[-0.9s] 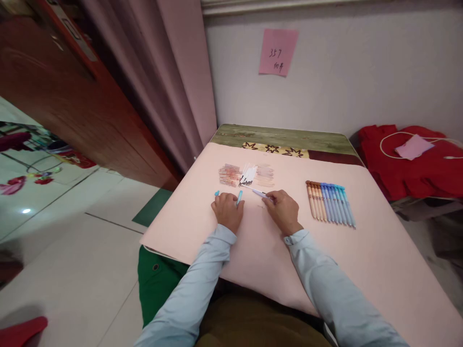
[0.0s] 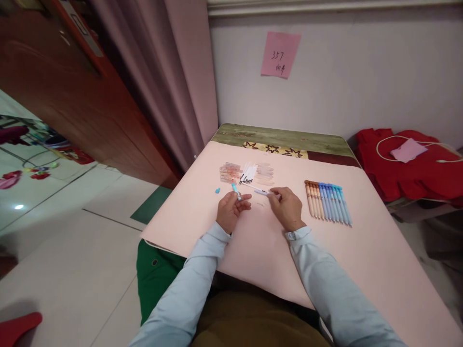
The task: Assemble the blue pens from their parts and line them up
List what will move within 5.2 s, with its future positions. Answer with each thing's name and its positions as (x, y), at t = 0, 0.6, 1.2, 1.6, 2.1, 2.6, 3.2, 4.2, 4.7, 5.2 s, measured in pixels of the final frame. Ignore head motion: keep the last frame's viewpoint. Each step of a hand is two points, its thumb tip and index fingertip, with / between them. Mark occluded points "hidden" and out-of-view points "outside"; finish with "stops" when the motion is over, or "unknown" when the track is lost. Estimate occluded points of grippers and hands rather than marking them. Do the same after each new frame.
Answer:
bright blue pen grip section: (236, 190) (234, 191) (238, 196) (238, 195) (236, 195) (237, 195) (237, 194) (243, 198) stops
tiny metal pen spring: (259, 204) (259, 204) (259, 204) (259, 204) (259, 204) (259, 204) (268, 198) (255, 203) (253, 203) hidden
left hand: (238, 192)/(240, 196) (235, 192)/(238, 193) (242, 198)/(241, 196) (242, 198)/(241, 195) (241, 197)/(240, 195) (241, 197)/(240, 195) (241, 197)/(240, 195) (249, 200)/(248, 199) (250, 203)/(249, 202) (246, 200)/(248, 200)
right hand: (272, 194)/(272, 192) (262, 203)/(262, 205) (279, 190)/(278, 189) (273, 200)/(271, 202) (286, 192)/(285, 194) (277, 203)/(277, 203) (270, 198)/(272, 197) (260, 206)/(260, 201) (258, 207)/(258, 200) (263, 199)/(262, 202)

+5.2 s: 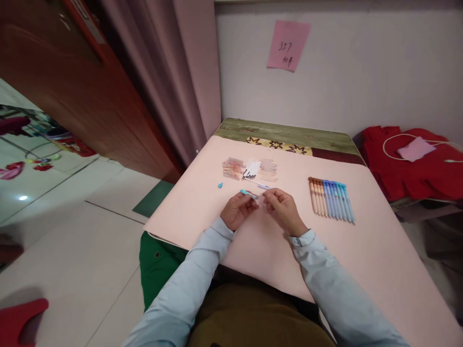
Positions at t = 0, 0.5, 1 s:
bright blue pen grip section: (248, 194) (241, 190) (240, 189)
left hand: (250, 195)/(251, 195) (242, 191)/(243, 191) (241, 190)/(242, 189)
right hand: (267, 194)/(265, 197) (274, 193)/(274, 189) (276, 191)/(277, 191)

